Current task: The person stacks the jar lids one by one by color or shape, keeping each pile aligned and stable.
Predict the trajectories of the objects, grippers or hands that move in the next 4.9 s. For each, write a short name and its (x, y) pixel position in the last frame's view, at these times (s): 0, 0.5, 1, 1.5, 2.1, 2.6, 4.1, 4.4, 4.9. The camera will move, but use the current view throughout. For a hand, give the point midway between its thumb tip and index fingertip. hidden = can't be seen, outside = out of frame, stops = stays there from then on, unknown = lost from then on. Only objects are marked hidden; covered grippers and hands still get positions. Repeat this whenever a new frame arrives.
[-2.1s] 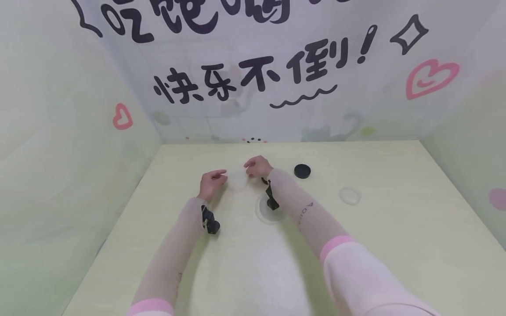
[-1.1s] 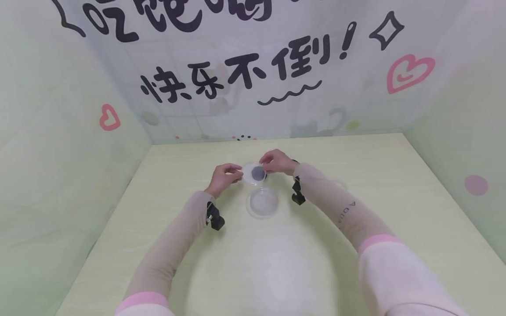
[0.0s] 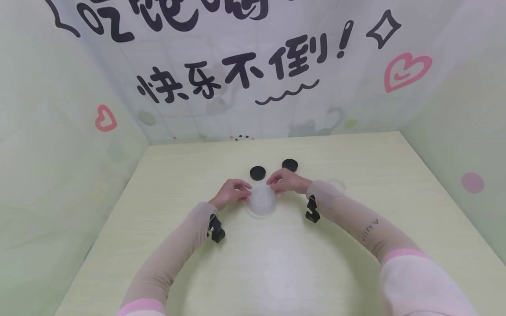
left hand: (252, 192) (253, 193) (253, 193) (249, 188) (259, 175) (287, 165) (334, 184) (332, 184) (329, 185)
right hand: (271, 188) (271, 189) (271, 189) (274, 184) (288, 172) (312, 161) (345, 177) (344, 180) (340, 182)

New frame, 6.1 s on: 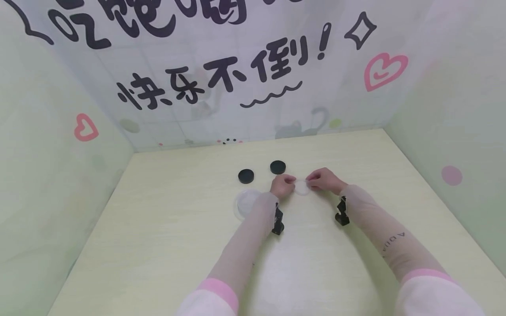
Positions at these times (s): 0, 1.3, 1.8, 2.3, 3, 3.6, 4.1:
small translucent plastic lid: (301, 187) (286, 177) (268, 179) (254, 187) (249, 193) (249, 199) (249, 200)
left hand: (297, 183) (280, 171) (262, 173) (248, 181) (244, 190) (244, 195) (244, 195)
right hand: (309, 183) (293, 171) (275, 172) (260, 180) (255, 190) stops

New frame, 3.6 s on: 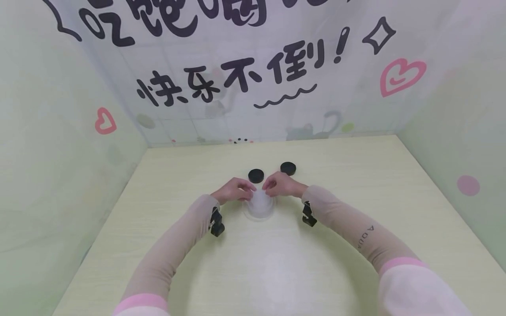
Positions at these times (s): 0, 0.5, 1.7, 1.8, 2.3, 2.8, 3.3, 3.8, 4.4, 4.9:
black jar lid: (256, 176) (256, 176) (256, 176) (256, 176) (256, 176) (256, 176) (256, 177) (257, 178) (258, 177) (266, 168)
left hand: (255, 194) (255, 194) (253, 185) (253, 182) (251, 174) (250, 175) (252, 177) (252, 179) (253, 176) (260, 167)
right hand: (267, 193) (266, 193) (268, 185) (268, 181) (266, 174) (265, 174) (262, 175) (264, 176) (265, 175) (275, 166)

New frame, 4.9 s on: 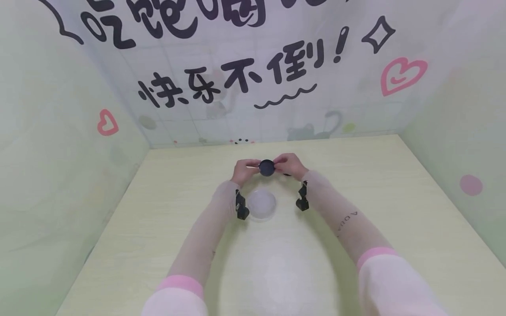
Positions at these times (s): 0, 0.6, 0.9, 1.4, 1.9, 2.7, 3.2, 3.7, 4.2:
black jar lid: (266, 168) (282, 162) (286, 162) (290, 163) (288, 165) (289, 168) stops
left hand: (260, 167) (276, 161) (280, 162) (284, 162) (284, 166) (285, 168) stops
right hand: (275, 166) (290, 158) (294, 158) (298, 158) (297, 161) (298, 164) stops

